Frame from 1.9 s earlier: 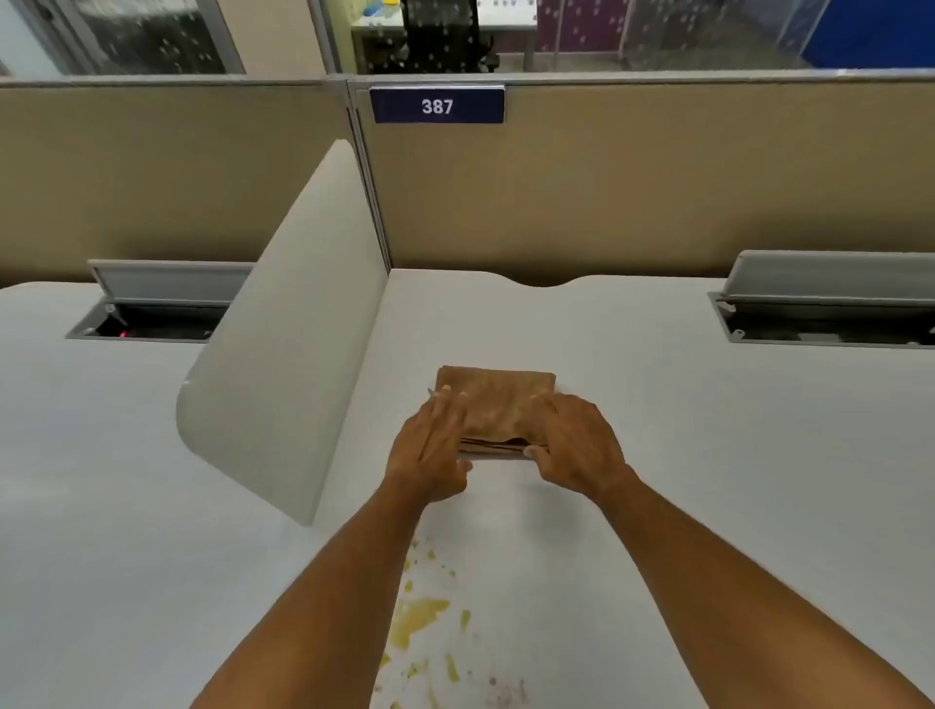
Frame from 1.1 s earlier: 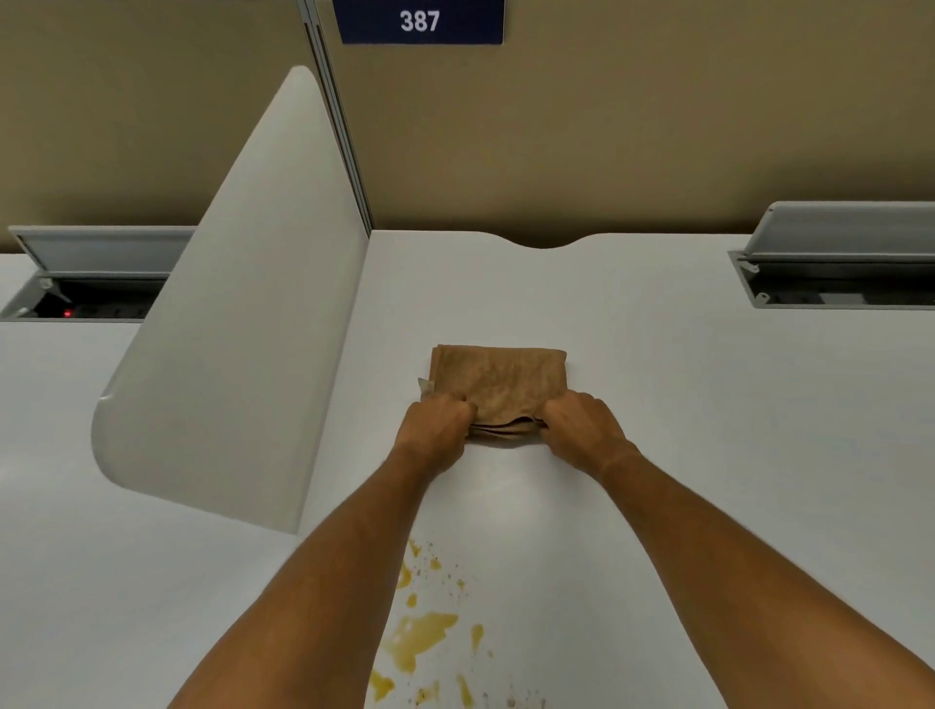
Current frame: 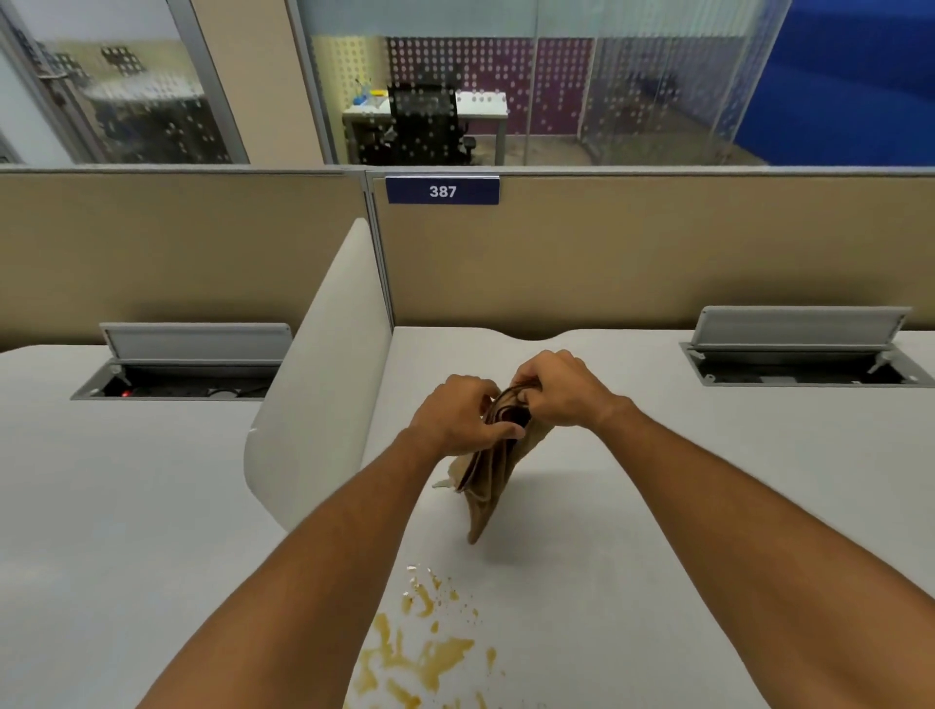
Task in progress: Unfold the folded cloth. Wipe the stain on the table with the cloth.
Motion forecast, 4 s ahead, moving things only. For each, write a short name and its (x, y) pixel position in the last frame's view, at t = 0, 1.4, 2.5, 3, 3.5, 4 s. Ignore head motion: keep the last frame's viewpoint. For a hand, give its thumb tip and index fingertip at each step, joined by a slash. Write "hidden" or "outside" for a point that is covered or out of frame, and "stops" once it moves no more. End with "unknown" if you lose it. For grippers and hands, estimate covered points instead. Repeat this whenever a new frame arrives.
brown cloth: (491, 460) (447, 340) (445, 496) (422, 566) (416, 631) (412, 671)
left hand: (520, 427)/(497, 408) (404, 223)/(408, 228) (354, 421)/(336, 442) (305, 525)/(307, 520) (292, 668)/(306, 657) (295, 701)/(296, 600)
right hand: (534, 395)/(518, 399) (542, 394)/(563, 402) (559, 459)/(568, 452) (537, 520)/(539, 514) (539, 662)/(538, 656) (393, 694)/(430, 646)

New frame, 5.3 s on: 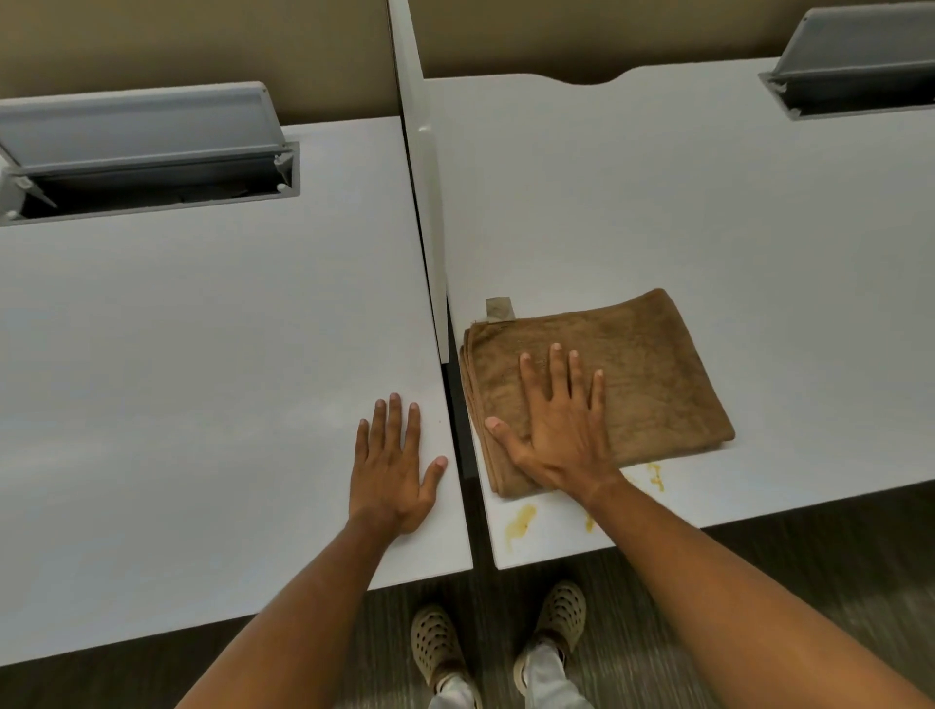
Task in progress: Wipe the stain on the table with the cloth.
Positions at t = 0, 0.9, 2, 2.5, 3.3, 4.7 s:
brown cloth: (596, 390) (613, 381) (598, 400) (588, 413) (627, 426) (636, 433)
right hand: (494, 416)/(530, 351) (533, 364)/(541, 341) (531, 397)/(529, 368) (539, 429)/(532, 399) (684, 405)/(692, 413) (614, 397)/(649, 347)

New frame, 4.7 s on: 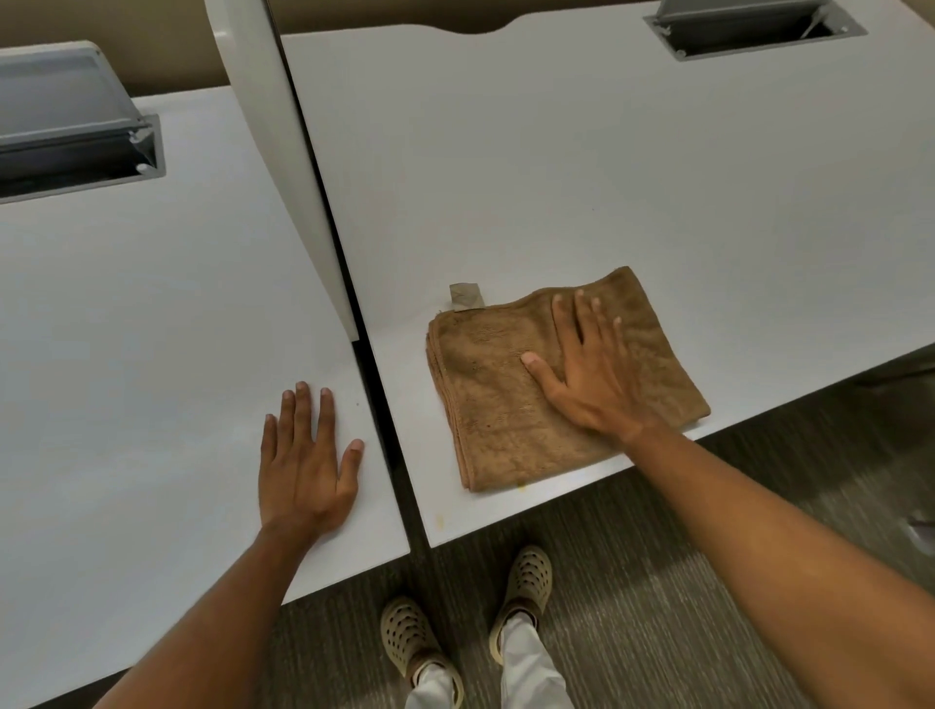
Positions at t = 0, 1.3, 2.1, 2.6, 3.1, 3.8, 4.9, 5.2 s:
brown cloth: (560, 383) (539, 429) (496, 387) (485, 349) (548, 392) (542, 354) (598, 425) (494, 451)
left hand: (353, 440)/(318, 391) (353, 443)/(317, 392) (354, 440)/(318, 390) (355, 439)/(318, 391) (354, 439)/(316, 390) (354, 441)/(317, 391) (344, 451)/(305, 401) (344, 457)/(304, 406)
right hand: (532, 349)/(562, 294) (541, 404)/(534, 367) (489, 366)/(471, 342) (469, 315)/(461, 291) (553, 359)/(552, 323) (530, 323)/(538, 293) (593, 415)/(602, 377) (496, 438)/(491, 394)

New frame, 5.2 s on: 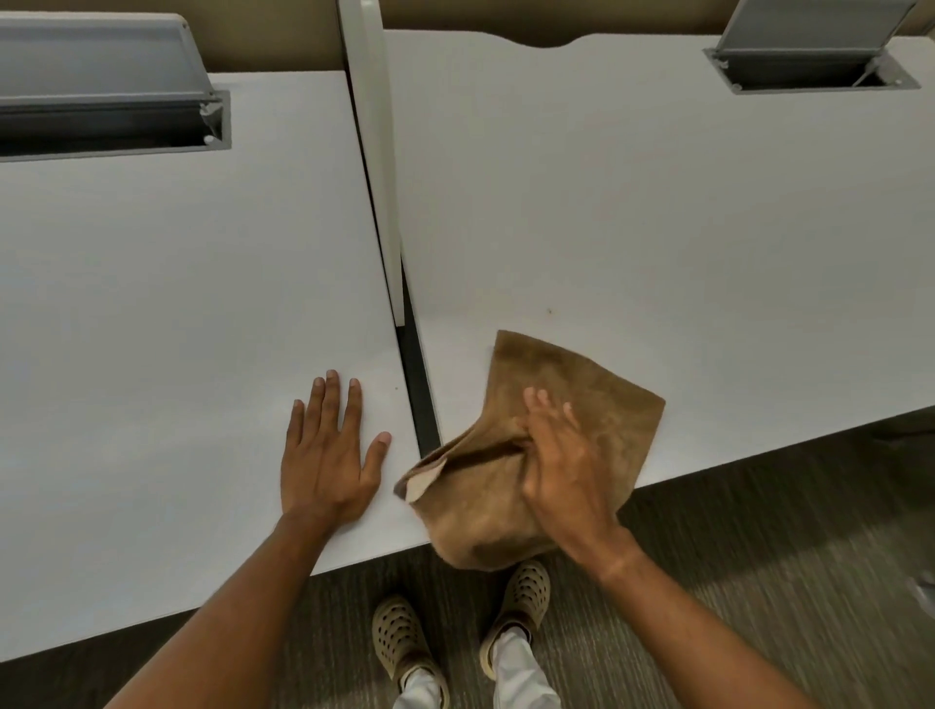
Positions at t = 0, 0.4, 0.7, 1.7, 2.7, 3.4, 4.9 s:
brown cloth: (535, 446) (561, 360) (583, 354) (522, 377) (493, 398) (514, 431) (524, 452)
left hand: (382, 435)/(347, 381) (384, 422)/(349, 369) (384, 428)/(350, 376) (385, 428)/(351, 375) (379, 433)/(347, 380) (390, 471)/(354, 419) (416, 507)/(371, 438)
right hand: (539, 432)/(536, 390) (534, 318)/(551, 299) (576, 319)/(584, 296) (488, 356)/(500, 317) (418, 475)/(427, 451) (435, 505)/(435, 476) (483, 560)/(453, 505)

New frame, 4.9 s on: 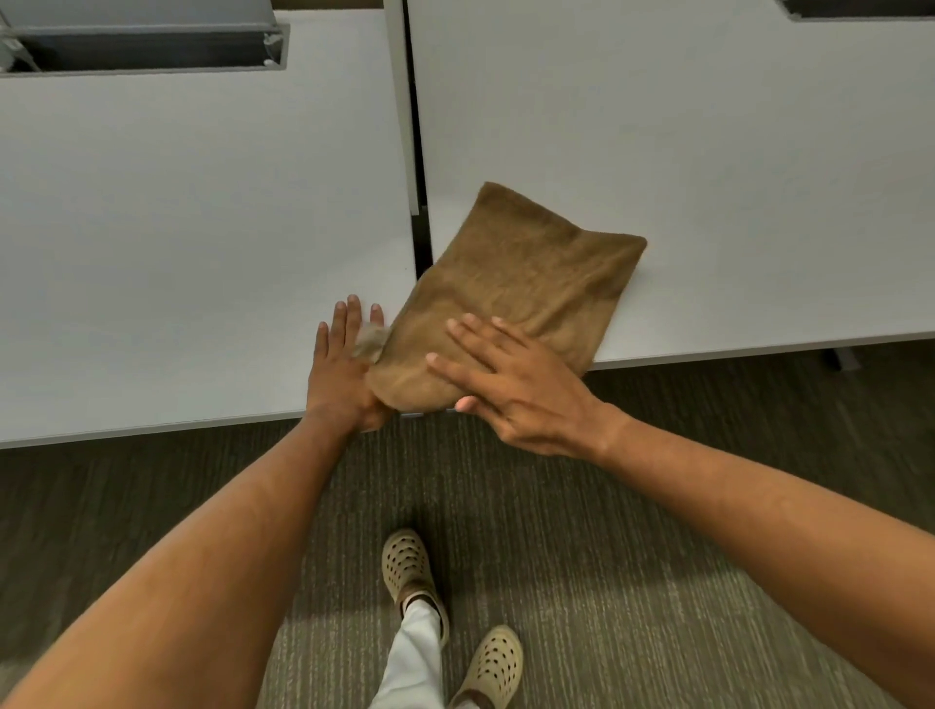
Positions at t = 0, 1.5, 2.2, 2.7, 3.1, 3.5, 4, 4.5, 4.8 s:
brown cloth: (508, 300) (713, 295) (546, 300) (549, 283) (598, 256) (768, 308) (568, 251) (677, 318) (731, 289)
left hand: (411, 376)/(375, 304) (399, 351)/(371, 304) stops
right hand: (460, 398)/(438, 350) (690, 365)/(673, 320) (468, 306)/(457, 294) (459, 293)/(454, 266) (520, 217)/(531, 209) (704, 246)/(706, 266) (480, 217)/(489, 211) (607, 289)/(614, 265) (659, 224)/(654, 230)

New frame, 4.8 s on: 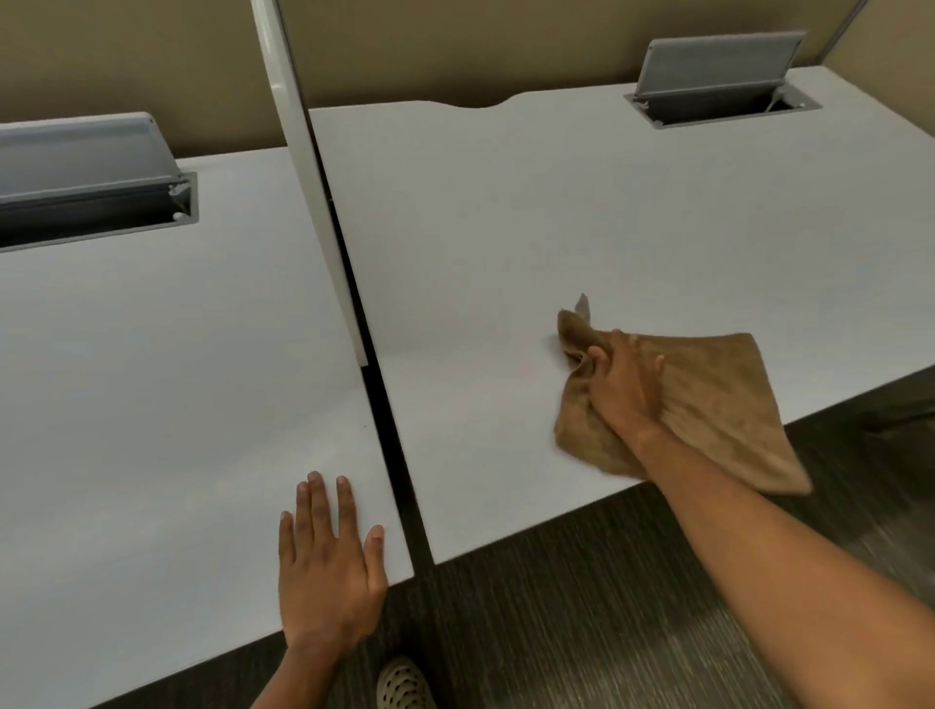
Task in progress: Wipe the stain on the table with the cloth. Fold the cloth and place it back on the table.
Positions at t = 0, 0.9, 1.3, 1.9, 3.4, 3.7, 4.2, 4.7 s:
brown cloth: (676, 403) (523, 392) (523, 396) (529, 391) (546, 154) (541, 135) (551, 116) (527, 140)
left hand: (374, 529)/(334, 482) (375, 506)/(332, 461) (431, 466)/(396, 433) (509, 502)/(492, 472) (439, 128)/(426, 103) (443, 98)/(421, 93) (458, 47)/(430, 69) (531, 33)/(512, 53)
right hand: (600, 349)/(595, 351) (436, 387)/(459, 338) (520, 411)/(524, 346) (637, 423)/(613, 400) (640, 71)/(641, 73) (643, 57)/(639, 57) (628, 33)/(640, 40) (532, 38)/(533, 60)

